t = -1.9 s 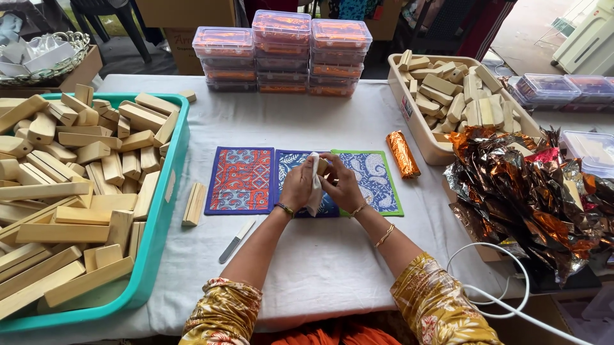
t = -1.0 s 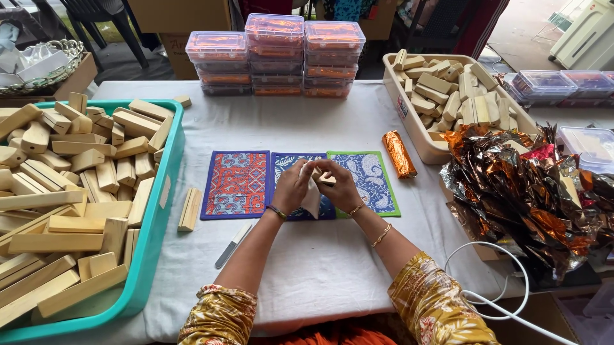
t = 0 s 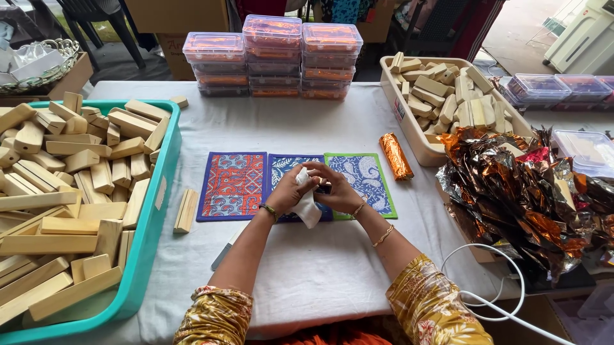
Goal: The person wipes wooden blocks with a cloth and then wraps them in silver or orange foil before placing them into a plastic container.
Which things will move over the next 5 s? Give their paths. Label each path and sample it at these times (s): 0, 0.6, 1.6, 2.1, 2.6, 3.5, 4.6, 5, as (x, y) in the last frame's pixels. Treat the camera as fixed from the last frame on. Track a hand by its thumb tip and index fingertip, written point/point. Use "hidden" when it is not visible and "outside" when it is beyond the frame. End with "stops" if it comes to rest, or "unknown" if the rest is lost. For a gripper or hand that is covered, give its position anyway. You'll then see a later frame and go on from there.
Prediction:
white cloth: (307, 201) (294, 190) (311, 172) (305, 175) (278, 167) (289, 171) (301, 178) (299, 179)
wooden block: (319, 182) (315, 174) (318, 178) (312, 184) (299, 183) (307, 177) stops
left hand: (320, 180)/(316, 169) (309, 175)/(300, 167) (301, 163)/(310, 156) (309, 178)/(301, 174) (283, 172)/(279, 169) (304, 171)/(295, 178) (315, 189)/(303, 179) (314, 191)/(306, 170)
right hand: (312, 196)/(302, 165) (315, 186)/(316, 164) (304, 188)/(310, 167) (312, 193)/(311, 180) (313, 190)/(315, 178) (311, 184)/(313, 170) (311, 185)/(309, 174) (305, 188)/(302, 178)

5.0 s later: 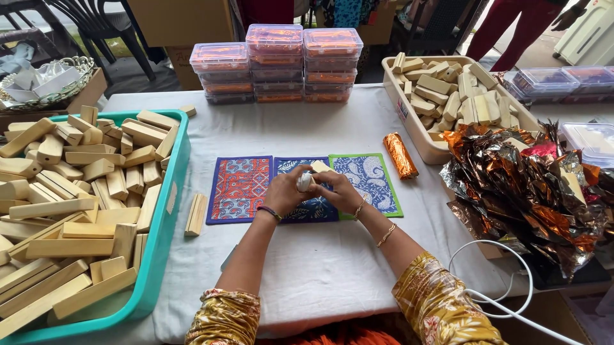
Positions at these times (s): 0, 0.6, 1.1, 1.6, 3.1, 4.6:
white cloth: (304, 181) (299, 183) (285, 171) (299, 185) (308, 190) (322, 166)
wooden block: (315, 180) (312, 179) (301, 164) (308, 178) (318, 169) (275, 173)
left hand: (320, 193)/(311, 172) (311, 195)/(300, 184) (298, 160)/(296, 159) (314, 169)/(310, 162) (324, 177)/(318, 164) (327, 179)/(322, 158)
right hand: (310, 190)/(308, 180) (312, 188)/(311, 180) (317, 179)/(317, 175) (312, 192)/(317, 158) (310, 195)/(326, 143) (320, 179)/(321, 162)

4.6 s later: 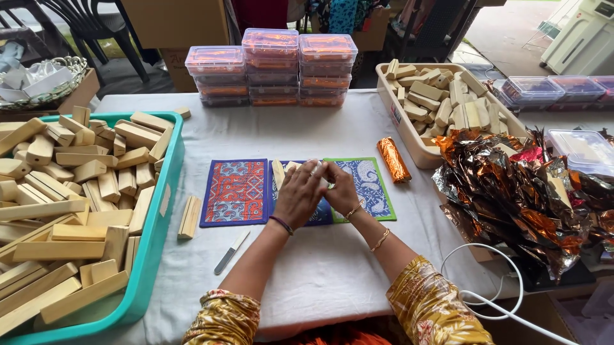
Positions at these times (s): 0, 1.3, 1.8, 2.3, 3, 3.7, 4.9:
white cloth: (317, 171) (288, 154) (287, 161) (293, 168) (302, 179) (296, 172) (202, 193)
wooden block: (292, 167) (302, 189) (313, 169) (317, 181) (311, 184) (296, 160) (318, 182)
left hand: (321, 183)/(317, 162) (299, 168)/(291, 145) (316, 176)/(319, 167) (308, 172)/(309, 176) (302, 169)/(301, 169) (291, 159)/(295, 157) (280, 177)/(261, 160)
right hand: (314, 183)/(315, 166) (309, 176)/(295, 177) (318, 179)/(308, 183) (317, 177)/(316, 182) (316, 174)/(313, 180) (301, 194)/(307, 178) (305, 198)/(320, 166)

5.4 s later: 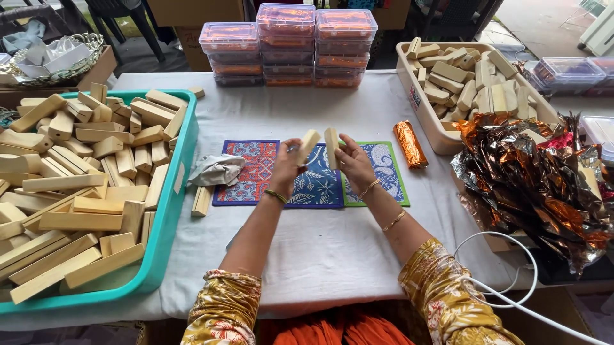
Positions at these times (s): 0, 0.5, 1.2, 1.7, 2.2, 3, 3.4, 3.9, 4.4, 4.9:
wooden block: (307, 147) (308, 152) (309, 152) (316, 192) (319, 173) (319, 174) (315, 177) (320, 176) (320, 176) (323, 169)
wooden block: (332, 148) (330, 149) (318, 150) (321, 185) (319, 167) (319, 168) (314, 171) (319, 170) (319, 169) (325, 163)
orange and silver foil sheet: hidden hidden hidden hidden hidden hidden hidden (489, 131) (498, 127) (437, 122)
left hand: (295, 141)/(301, 141) (313, 150)/(318, 146) (314, 151)/(317, 146) (321, 178)/(324, 166) (311, 178)/(307, 160) (313, 180)/(308, 161) (407, 138)/(402, 141) (472, 138)/(462, 140) (479, 116)/(474, 118) (398, 91)/(398, 95)
right hand: (333, 153)/(335, 138) (328, 153)/(335, 132) (323, 158)/(323, 140) (327, 196)/(317, 174) (327, 182)/(328, 162) (327, 183)/(326, 163) (323, 185)/(325, 165) (323, 186)/(325, 167) (322, 187)/(325, 168) (326, 182)/(329, 162)

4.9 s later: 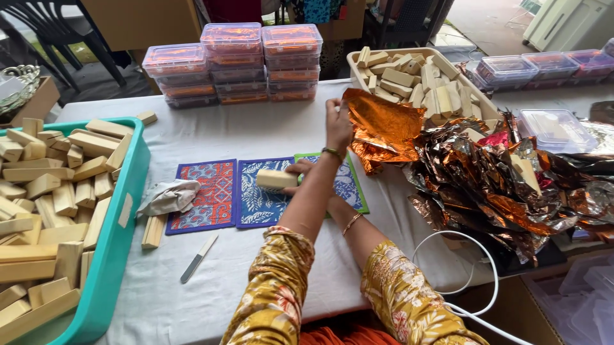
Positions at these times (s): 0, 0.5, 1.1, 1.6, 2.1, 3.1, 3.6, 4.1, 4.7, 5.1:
wooden block: (275, 181) (270, 185) (273, 185) (274, 184) (276, 174) (278, 186) (278, 186) (278, 186) (278, 186) (286, 172)
grooved wooden block: (153, 230) (153, 230) (153, 230) (153, 230) (153, 230) (167, 235) (154, 172) (164, 162) (139, 196) (121, 222)
orange and silver foil sheet: (384, 127) (371, 135) (360, 134) (341, 123) (74, 86) (144, 186) (151, 182) (150, 175) (170, 159) (276, 208)
orange foil sheet: (386, 134) (373, 141) (362, 139) (342, 128) (86, 99) (140, 193) (149, 190) (156, 208) (127, 207) (127, 207)
left hand: (345, 100)/(345, 103) (389, 176)/(376, 125) (355, 157)/(364, 135) (346, 145)/(350, 130) (112, 141)/(82, 95) (152, 208)/(145, 181) (154, 195)/(146, 201) (140, 176)/(150, 193) (144, 169)/(157, 170) (266, 198)/(269, 194)
right hand: (283, 193)/(285, 173) (279, 195)/(281, 177) (281, 195)/(283, 175) (284, 193)/(285, 172) (279, 186)/(288, 169) (184, 226)/(168, 217) (162, 173)/(169, 151) (177, 159)/(183, 148) (203, 198)/(206, 173) (298, 185)/(295, 166)

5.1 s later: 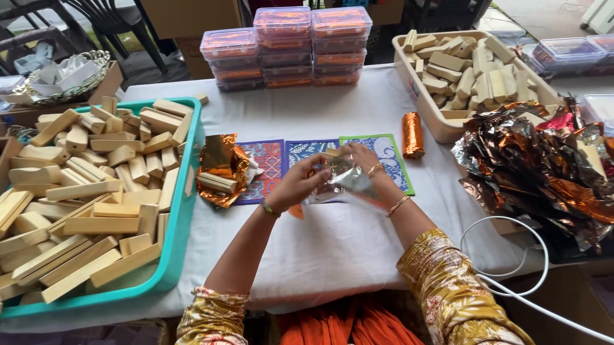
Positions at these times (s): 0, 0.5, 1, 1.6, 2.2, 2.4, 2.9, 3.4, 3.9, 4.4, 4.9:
wooden block: (339, 151) (351, 132) (330, 140) (319, 168) (323, 173) (325, 175) (327, 176) (328, 176) (327, 175) (323, 173) (319, 173)
wooden block: (333, 152) (359, 129) (333, 134) (321, 159) (324, 166) (326, 166) (328, 168) (328, 168) (326, 168) (325, 166) (319, 165)
orange and silver foil sheet: (338, 180) (300, 164) (322, 172) (325, 178) (328, 179) (328, 179) (328, 179) (327, 180) (330, 179) (321, 169) (321, 171)
left hand: (329, 170)/(331, 168) (287, 152)/(266, 137) (328, 170)/(321, 158) (305, 172)/(308, 144) (316, 181)/(318, 161) (317, 182)/(318, 162) (316, 181)/(314, 155) (309, 159)/(301, 143) (310, 159)/(309, 157) (322, 183)/(319, 155) (313, 183)/(309, 165)
right hand: (347, 165)/(344, 147) (345, 139)/(360, 130) (333, 139)/(327, 133) (319, 178)/(321, 149) (333, 175)/(336, 162) (333, 171)/(333, 159) (335, 167)/(331, 156) (337, 185)/(332, 162) (335, 185)/(331, 163) (328, 183)/(326, 162) (343, 193)/(331, 154)

